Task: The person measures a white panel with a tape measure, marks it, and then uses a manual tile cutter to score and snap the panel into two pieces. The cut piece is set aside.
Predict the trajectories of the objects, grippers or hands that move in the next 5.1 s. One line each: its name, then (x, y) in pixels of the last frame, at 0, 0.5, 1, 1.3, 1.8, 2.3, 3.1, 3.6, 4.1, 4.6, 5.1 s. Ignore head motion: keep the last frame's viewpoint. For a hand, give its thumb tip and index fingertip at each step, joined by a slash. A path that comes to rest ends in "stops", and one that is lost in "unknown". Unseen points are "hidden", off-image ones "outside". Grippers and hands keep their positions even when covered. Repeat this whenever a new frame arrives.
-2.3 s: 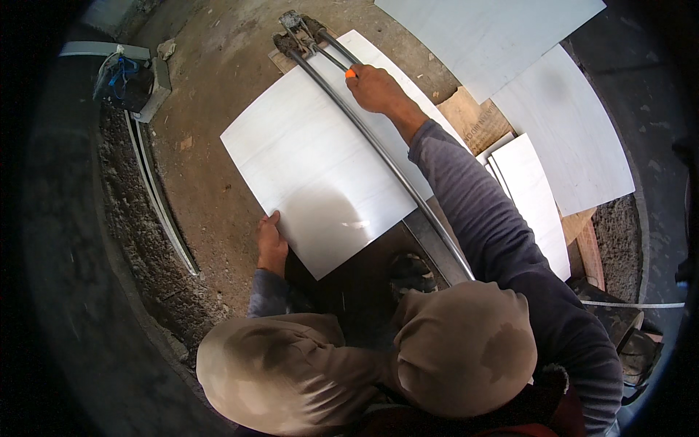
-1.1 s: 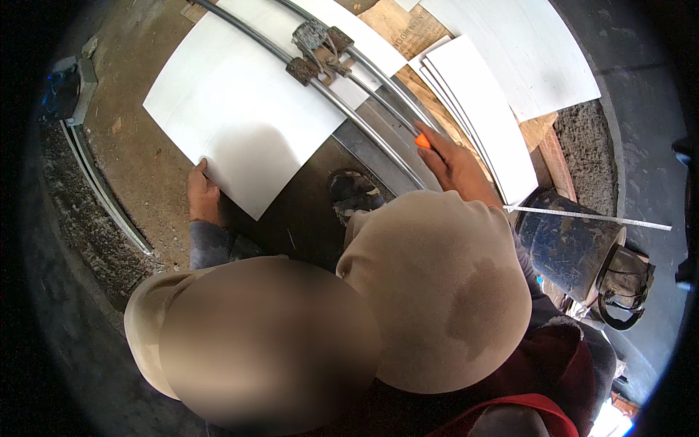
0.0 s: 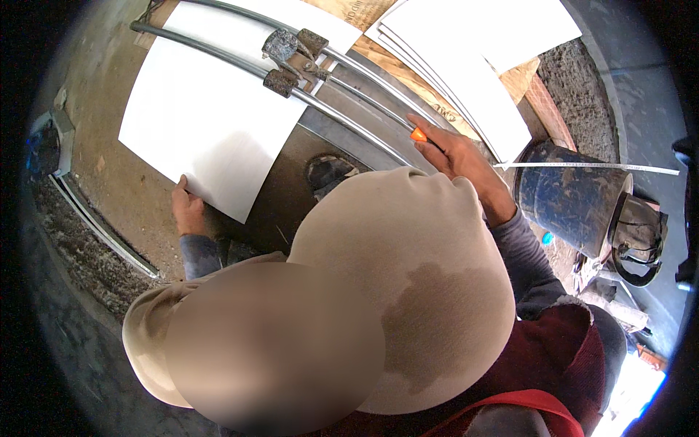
tile cutter lever with orange and black grip: (384, 111) (389, 114) (388, 114) (385, 111) (388, 113) (385, 112) (191, 15) (175, 6) (168, 1) stops
left hand: (184, 177)/(190, 174) (184, 177)/(189, 173) (185, 178)/(191, 173) (185, 178)/(191, 174) (185, 179)/(190, 175) (192, 179)/(194, 176) (196, 179)/(195, 173) stops
right hand: (421, 147)/(414, 116) (425, 152)/(416, 120) (426, 150)/(417, 121) (425, 149)/(416, 120) (425, 152)/(417, 123) (425, 151)/(419, 122) (202, 22)/(210, 11) (191, 7)/(206, 3) outside (176, 0)/outside (179, 6)/(204, 2)

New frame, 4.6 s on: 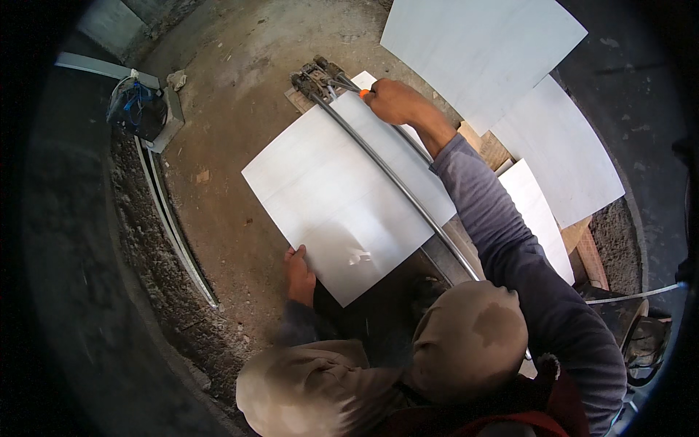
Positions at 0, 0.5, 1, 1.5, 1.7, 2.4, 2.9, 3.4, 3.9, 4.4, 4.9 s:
large white tile: (344, 188) (344, 188) (343, 187) (343, 189) (344, 190) (333, 207) (325, 210) (319, 210) stops
left hand: (301, 245)/(300, 241) (301, 245)/(299, 242) (301, 243)/(299, 243) (300, 242)/(298, 246) (300, 242)/(297, 246) (295, 250)/(296, 252) (284, 249)/(289, 254) (288, 255)/(295, 258) (286, 263)/(294, 264) stops
right hand: (365, 96)/(378, 102) (365, 102)/(379, 108) (368, 103)/(384, 110) (373, 115)/(385, 120) (373, 115)/(385, 121) (368, 103)/(378, 114) (359, 194)/(363, 175) (336, 164)/(348, 138) (315, 136)/(327, 114) (311, 132)/(324, 110) (349, 184)/(366, 154)

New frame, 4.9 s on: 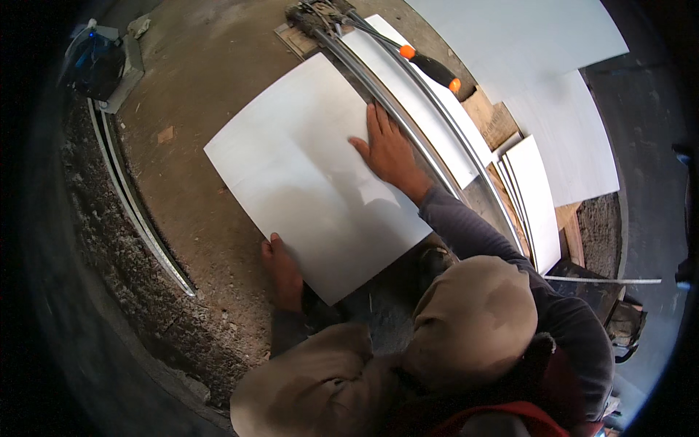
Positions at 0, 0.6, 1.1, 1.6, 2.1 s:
large white tile: (315, 177) (324, 178) (333, 183) (314, 180) (197, 226)
left hand: (273, 235)/(280, 233) (263, 231)/(272, 230) (260, 227)/(268, 224) (253, 230)/(263, 238) (144, 287)/(155, 291)
right hand: (353, 141)/(374, 107) (439, 262)/(453, 240) (435, 225)/(417, 226) (421, 224)/(406, 227) (319, 246)/(305, 255)

